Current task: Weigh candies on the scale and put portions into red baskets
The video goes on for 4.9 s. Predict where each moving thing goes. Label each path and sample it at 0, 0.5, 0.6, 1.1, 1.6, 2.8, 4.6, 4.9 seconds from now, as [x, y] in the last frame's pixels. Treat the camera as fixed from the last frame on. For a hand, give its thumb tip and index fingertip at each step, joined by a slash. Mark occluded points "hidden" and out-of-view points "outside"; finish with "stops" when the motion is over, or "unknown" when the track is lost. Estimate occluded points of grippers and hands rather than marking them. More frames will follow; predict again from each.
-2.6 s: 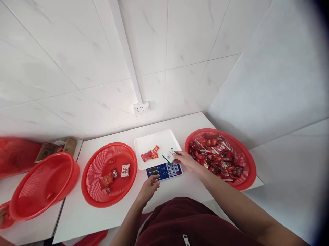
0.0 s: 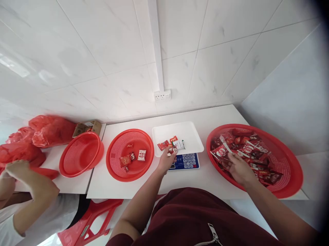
red plastic basket: [81, 154] [81, 154] [81, 154] [81, 154] [81, 154] [73, 157] [131, 164] [131, 162]
dark red and white candy packet: [172, 150] [172, 144] [172, 144] [168, 147] [164, 149] stops
long pink and white candy packet: [227, 148] [233, 159] [234, 159] [233, 159] stops
left hand: [177, 152]/[173, 148] [169, 150]/[167, 141] [172, 148]/[169, 140] [179, 155]/[179, 148] [158, 162]/[155, 149] [91, 162]/[86, 164] [127, 149]/[124, 146] [160, 149]/[160, 148]
right hand: [226, 153]/[228, 156] [233, 164]/[234, 166] [233, 164]/[234, 166] [232, 164]/[234, 165] [231, 164]/[232, 165] [231, 164]/[230, 166] stops

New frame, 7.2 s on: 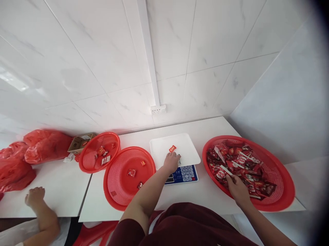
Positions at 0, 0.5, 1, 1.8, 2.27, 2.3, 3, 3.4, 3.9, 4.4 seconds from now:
red plastic basket: [130, 178] [130, 178] [130, 178] [135, 178] [143, 177] stops
white and green candy packet: [178, 160] [146, 180] stops
small orange candy: [173, 148] [173, 148] [172, 153] [149, 176] stops
long pink and white candy packet: [227, 171] [227, 170] [231, 173] [197, 169] [221, 152] [221, 152] [204, 175] [179, 157] [169, 159] [170, 158]
square red candy packet: hidden hidden hidden [185, 154] [176, 153] stops
left hand: [176, 163]/[181, 157] [165, 162]/[164, 157] [171, 157]/[171, 152] [151, 188]/[150, 184] [153, 186]/[145, 174] [155, 184]/[147, 172] [204, 175]/[200, 169] [176, 164]/[175, 162] [168, 163]/[171, 162] [172, 166]/[171, 165]
right hand: [226, 175]/[226, 176] [226, 175]/[227, 177] [229, 176]/[229, 177] [193, 158]/[191, 157] [225, 164]/[221, 159] [226, 164]/[221, 160] [219, 187]/[216, 185] [238, 168]/[235, 163] [230, 169]/[226, 164] [230, 175]/[229, 166]

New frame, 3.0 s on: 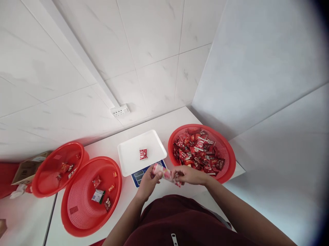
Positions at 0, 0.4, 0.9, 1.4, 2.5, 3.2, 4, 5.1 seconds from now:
long pink and white candy packet: [163, 173] [144, 159] [135, 163] stops
small orange candy: hidden hidden hidden hidden [177, 154] [145, 157] [131, 143] [131, 143]
dark red candy packet: hidden hidden hidden hidden hidden hidden [169, 174] [179, 172]
small dark red candy: hidden hidden hidden hidden hidden hidden [179, 181] [195, 185]
left hand: [162, 173]/[161, 167] [140, 167]/[139, 166] [134, 168]/[138, 165] [138, 170]/[138, 169] [169, 169]/[167, 161] [140, 159]/[139, 156] [160, 167]/[167, 173] [182, 174]/[175, 163]
right hand: [175, 181]/[174, 179] [195, 155]/[193, 151] [191, 157]/[188, 153] [193, 162]/[192, 154] [177, 159]/[173, 155] [164, 172]/[160, 162] [168, 164]/[163, 162] [181, 169]/[177, 162]

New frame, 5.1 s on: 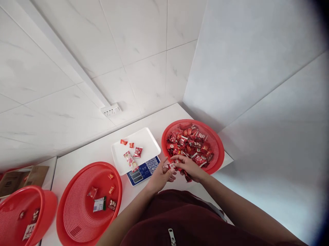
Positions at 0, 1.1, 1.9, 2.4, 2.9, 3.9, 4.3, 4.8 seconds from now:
dark red candy packet: [172, 166] [173, 162] [138, 156] stops
small dark red candy: [188, 177] hidden [158, 159] [139, 158] stops
left hand: [174, 168]/[168, 158] [168, 171]/[167, 167] [143, 168]/[151, 172] [134, 170]/[140, 170] [135, 158]/[126, 153] [142, 161]/[138, 150] [136, 159]/[129, 149] [143, 155]/[139, 145]
right hand: [173, 163]/[169, 157] [169, 167]/[168, 162] [153, 151]/[153, 153] [163, 158]/[163, 155] [173, 163]/[172, 160] stops

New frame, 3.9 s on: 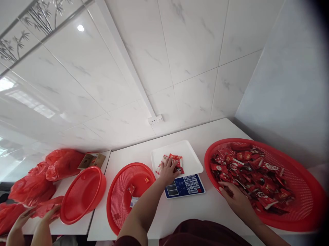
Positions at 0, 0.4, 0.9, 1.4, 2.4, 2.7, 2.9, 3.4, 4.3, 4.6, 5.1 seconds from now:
red plastic basket: [82, 195] [82, 195] [82, 195] [82, 195] [82, 195] [82, 195] [81, 196] [108, 223] [129, 216] [126, 211] [121, 203]
red plastic basket: [132, 198] [132, 198] [132, 198] [132, 198] [103, 173] [84, 168] stops
red candy packet: [131, 189] [131, 189] [131, 189] [131, 189] [112, 167] [101, 162] stops
left hand: [181, 172]/[178, 161] [175, 169]/[168, 157] [183, 167]/[179, 156] [160, 196]/[152, 181] [122, 189]/[124, 180] [105, 191]/[93, 193] [96, 199]/[97, 201] [135, 210]/[133, 213] [132, 175]/[131, 177] unknown

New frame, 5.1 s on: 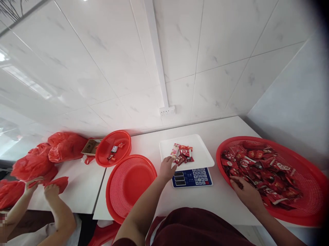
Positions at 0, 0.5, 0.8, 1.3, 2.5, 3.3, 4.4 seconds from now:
long pink and white candy packet: [175, 150] [175, 150] [175, 150] [175, 150] [175, 150] [177, 154] [137, 186]
square red candy packet: [185, 152] [185, 152] [185, 152] [188, 155] [150, 190] [150, 190] hidden
small orange candy: hidden hidden [182, 147] [182, 147] [180, 147] [180, 154] hidden
dark red candy packet: [179, 161] [177, 160] [149, 168] [126, 184] stops
small dark red candy: [190, 159] [190, 159] [187, 160] [188, 158] [137, 197] stops
left hand: [176, 165]/[174, 159] [179, 162]/[179, 161] [150, 166]/[147, 164] [160, 195]/[155, 183] [161, 203]/[157, 188] [162, 199]/[158, 186] [162, 181]/[157, 171]
right hand: [231, 181]/[230, 179] [230, 178]/[228, 175] [193, 165]/[188, 157] [188, 160]/[184, 152] [182, 149]/[180, 143] [179, 156]/[179, 153] unknown

